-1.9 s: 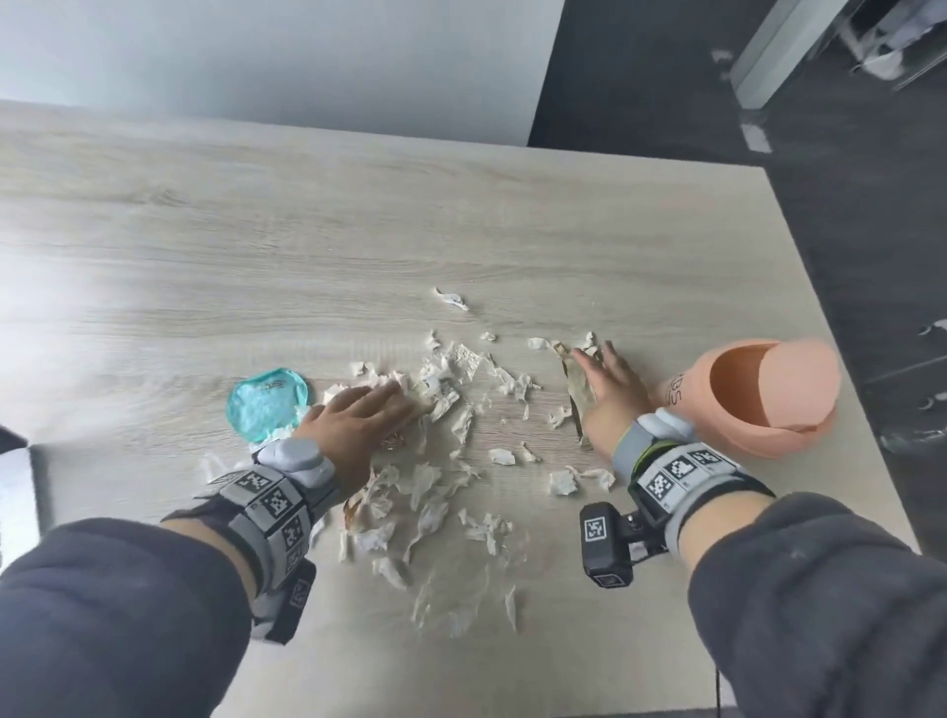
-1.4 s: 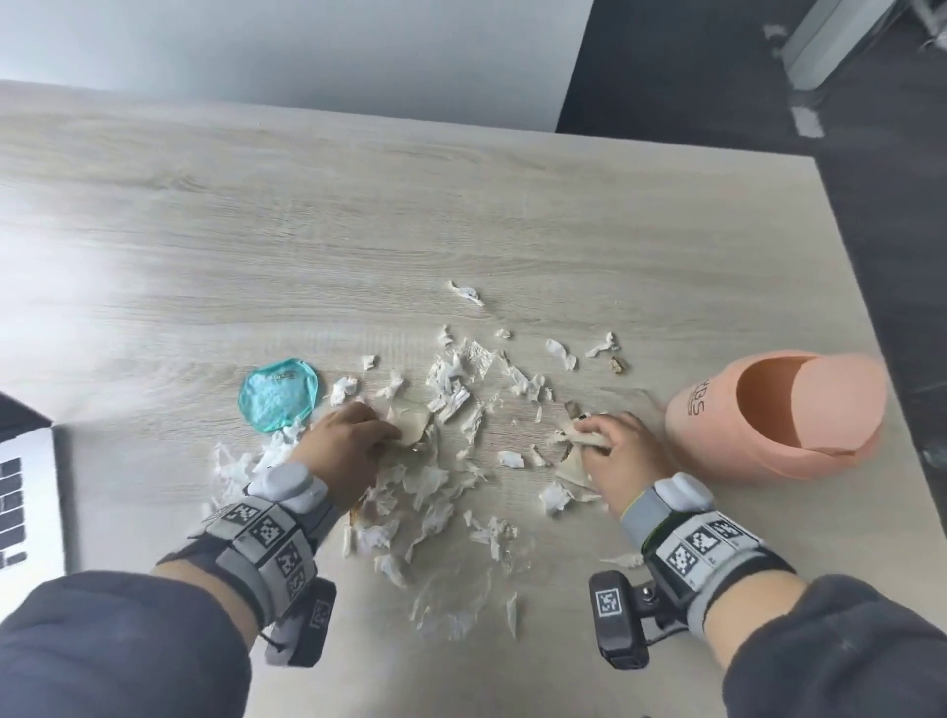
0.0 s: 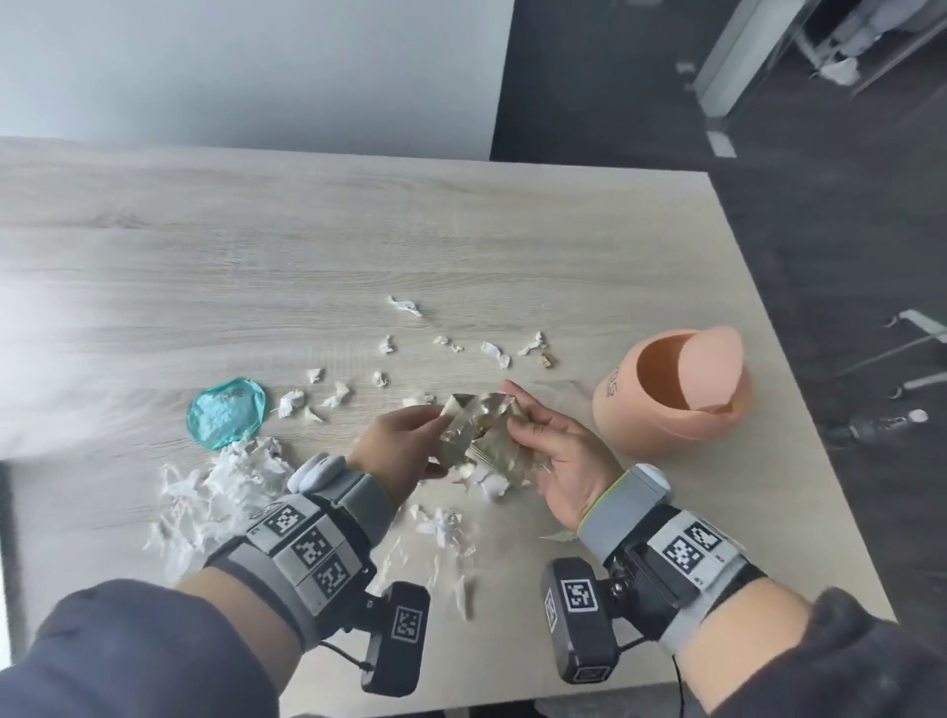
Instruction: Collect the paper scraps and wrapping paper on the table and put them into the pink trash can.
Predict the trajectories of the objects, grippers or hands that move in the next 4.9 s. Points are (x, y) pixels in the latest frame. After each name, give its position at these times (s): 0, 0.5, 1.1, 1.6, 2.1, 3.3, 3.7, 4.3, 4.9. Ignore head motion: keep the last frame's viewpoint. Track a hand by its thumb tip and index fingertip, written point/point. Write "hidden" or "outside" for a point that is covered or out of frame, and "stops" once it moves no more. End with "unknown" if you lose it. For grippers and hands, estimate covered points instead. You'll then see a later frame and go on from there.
beige printed wrapper: (463, 425) (547, 456) (624, 460) (651, 387) (685, 371) hidden hidden hidden hidden
long beige wrapper: (500, 452) (549, 461) (613, 464) (634, 389) (668, 375) hidden hidden hidden hidden
clear plastic film: (419, 560) (419, 560) (419, 560) (419, 560) (419, 560) (419, 560) (419, 560) (413, 551) (237, 503)
left hand: (452, 415)/(461, 419) (538, 456)/(535, 445) (593, 435)/(617, 440) (622, 386)/(622, 377) (664, 367)/(674, 362) (467, 434)/(470, 411) (409, 554)/(388, 524) (408, 566)/(399, 541) (201, 435)/(209, 409)
right hand: (507, 424)/(496, 396) (553, 435)/(572, 416) (640, 462)/(644, 458) (721, 409)/(710, 368) (746, 393)/(748, 350) (601, 442)/(591, 432) (562, 533)/(563, 516) (430, 548)/(431, 543) (421, 441)/(416, 434)

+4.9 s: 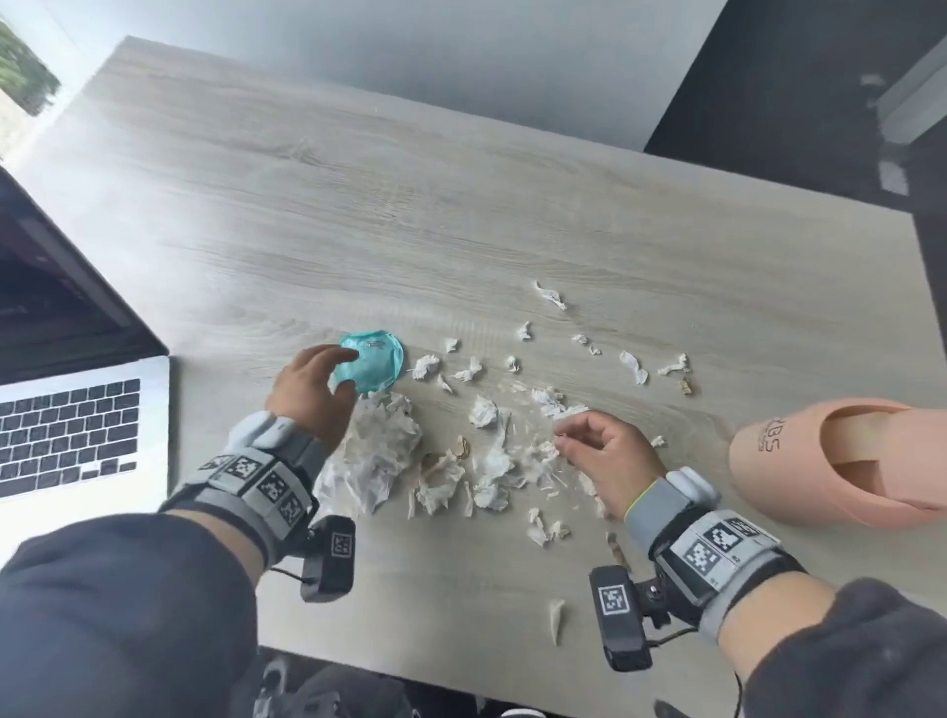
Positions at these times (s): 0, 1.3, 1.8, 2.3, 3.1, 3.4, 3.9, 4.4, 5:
teal plastic wrapper: (368, 361) (449, 444) (513, 446) (561, 448) (651, 490) (688, 523) (754, 538) (802, 546) (836, 517)
clear plastic film: (367, 452) (367, 452) (324, 479) (409, 456) (639, 499) (680, 536) (740, 566) (804, 595) (835, 537)
left hand: (349, 380)/(358, 356) (433, 416)/(425, 420) (326, 449)/(291, 451) (426, 430)/(424, 431) (641, 526)/(673, 473) (703, 552)/(690, 507) (742, 542)/(742, 555) (826, 580)/(823, 541) (877, 512)/(889, 511)
right hand: (556, 442)/(554, 434) (456, 415)/(454, 429) (520, 440)/(512, 433) (571, 440)/(564, 435) (662, 478)/(651, 475) (699, 505)/(697, 513) (758, 544)/(778, 540) (811, 530)/(846, 546) (858, 519)/(896, 518)

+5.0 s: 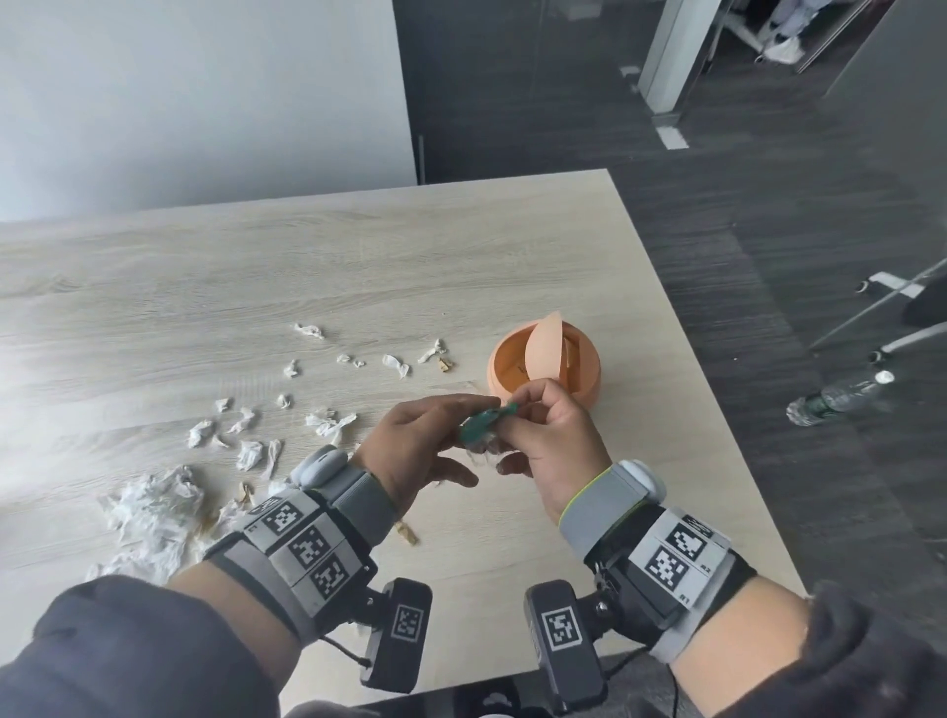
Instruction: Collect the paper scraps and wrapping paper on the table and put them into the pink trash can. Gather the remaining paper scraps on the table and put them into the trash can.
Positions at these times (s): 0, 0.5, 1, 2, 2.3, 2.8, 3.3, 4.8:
teal plastic wrapper: (482, 425) (475, 354) (524, 353) (538, 374) stops
white paper scraps: (157, 515) (157, 515) (157, 515) (157, 515) (157, 515) (237, 477) (209, 460) (288, 513)
clear plastic film: (482, 441) (483, 354) hidden hidden hidden hidden hidden hidden
left hand: (472, 409)/(495, 405) (474, 373)/(476, 364) (511, 354)/(535, 343) (309, 389)/(314, 369) (200, 455)/(150, 433) (233, 433)/(156, 401) (227, 427)/(153, 402) (134, 508)/(82, 520)
right hand: (489, 420)/(507, 408) (551, 347)/(531, 347) (577, 371)/(568, 349) (446, 359)/(431, 338) (392, 405)/(415, 357) (336, 409)/(357, 361) (288, 346)/(314, 310) (361, 535)/(388, 449)

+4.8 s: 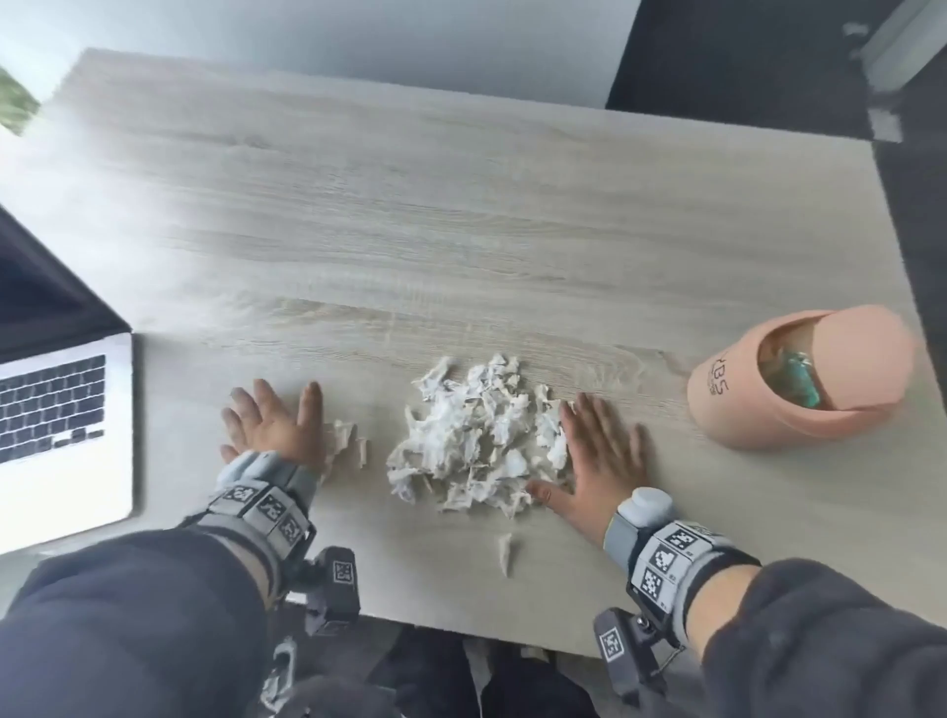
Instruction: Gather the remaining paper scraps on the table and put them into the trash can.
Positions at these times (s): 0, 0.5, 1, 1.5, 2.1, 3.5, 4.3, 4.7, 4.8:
white paper scraps: (476, 437) (482, 450) (467, 439) (480, 432) (526, 405) (855, 373) (817, 385) (811, 371) (820, 375)
left hand: (317, 383)/(262, 379) (422, 426)/(385, 377) (414, 479)/(396, 409) (440, 475)/(459, 390) (544, 435)/(531, 401) (839, 396)/(788, 411) (787, 388)/(775, 373) (762, 415)/(766, 405) (774, 413)/(774, 404)
right hand: (529, 479)/(566, 399) (525, 535)/(539, 408) (497, 471)/(532, 378) (508, 468)/(506, 418) (547, 428)/(533, 415) (895, 382)/(923, 328) (891, 378)/(905, 331) (877, 378)/(886, 336) (880, 378)/(887, 335)

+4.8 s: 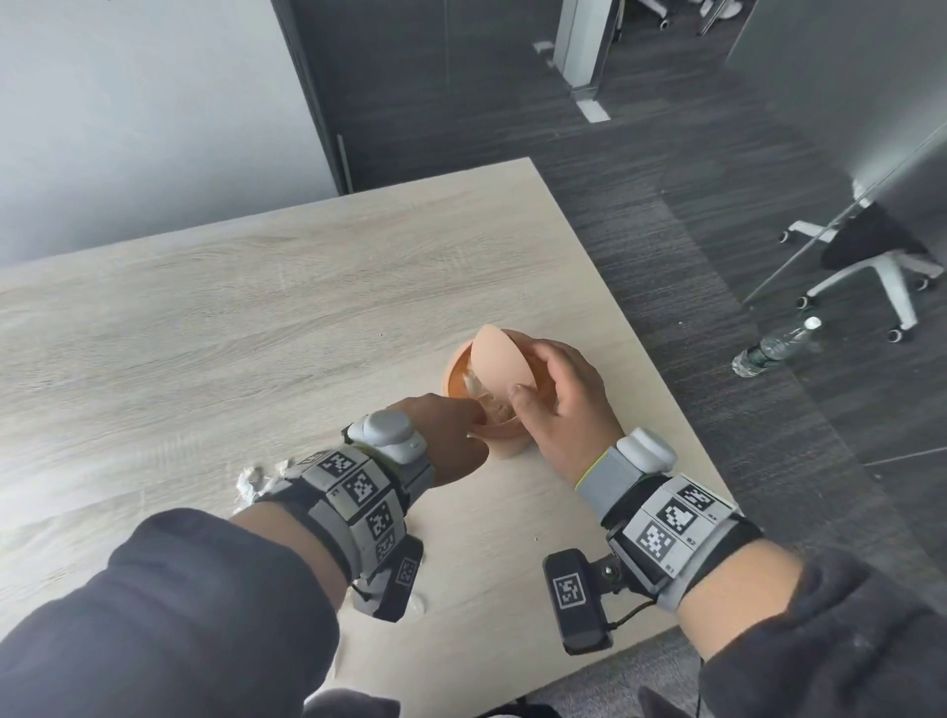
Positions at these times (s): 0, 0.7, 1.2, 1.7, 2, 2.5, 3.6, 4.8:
white paper scraps: (484, 400) (314, 559) (298, 552) (268, 592) (261, 598) (310, 577) (213, 609) (286, 527)
left hand: (475, 441)/(488, 425) (286, 478)/(262, 424) (274, 556)/(292, 513) (221, 590)/(229, 544) (253, 633)/(230, 551) (286, 617)/(279, 557) (220, 609)/(236, 576) (276, 440)/(345, 482)
right hand: (517, 387)/(519, 344) (380, 428)/(370, 426) (360, 516)/(363, 451) (276, 516)/(271, 458) (298, 540)/(281, 522) (389, 565)/(375, 545) (316, 542)/(314, 485) (301, 514)/(305, 510)

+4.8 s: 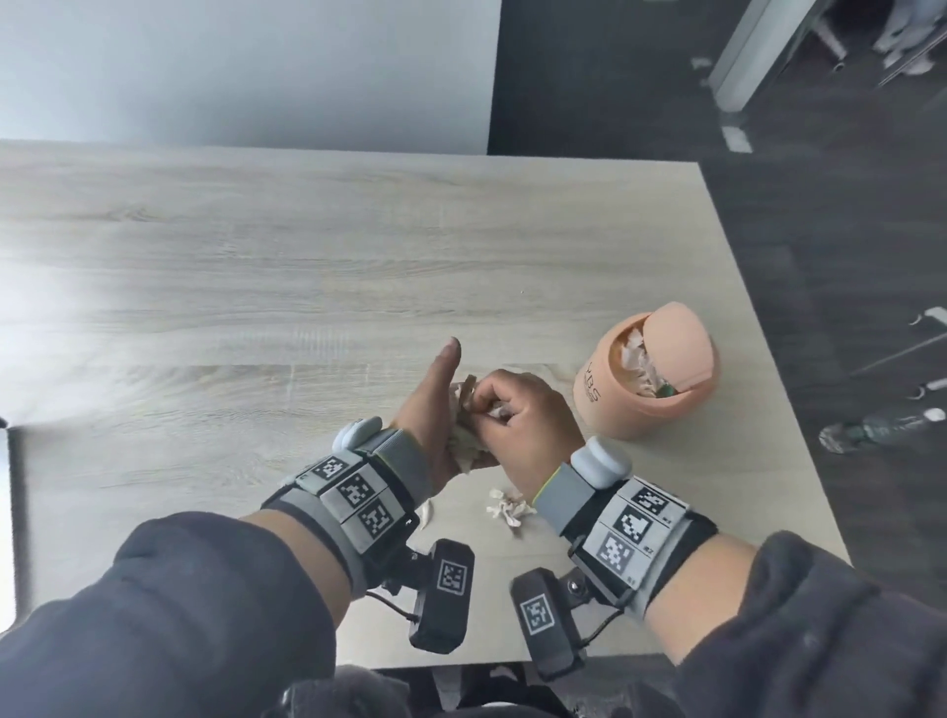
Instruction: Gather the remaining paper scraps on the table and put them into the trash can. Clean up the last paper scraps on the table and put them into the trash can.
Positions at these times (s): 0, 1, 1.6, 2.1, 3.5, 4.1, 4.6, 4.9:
white paper scraps: (468, 422) (619, 353) (650, 320) (567, 502) (567, 502) (567, 502) (449, 523) (459, 496)
left hand: (459, 348)/(501, 406) (611, 342)/(626, 346) (635, 335)/(629, 310) (644, 380)/(638, 375) (619, 412)/(606, 414) (438, 425)/(447, 418) (430, 592)/(421, 464) (436, 528)/(434, 502)
right hand: (466, 418)/(475, 415) (617, 380)/(617, 380) (694, 341)/(698, 301) (689, 344)/(695, 305) (698, 358)/(701, 311) (532, 428)/(524, 424) (484, 531)/(479, 499) (487, 480)/(486, 476)

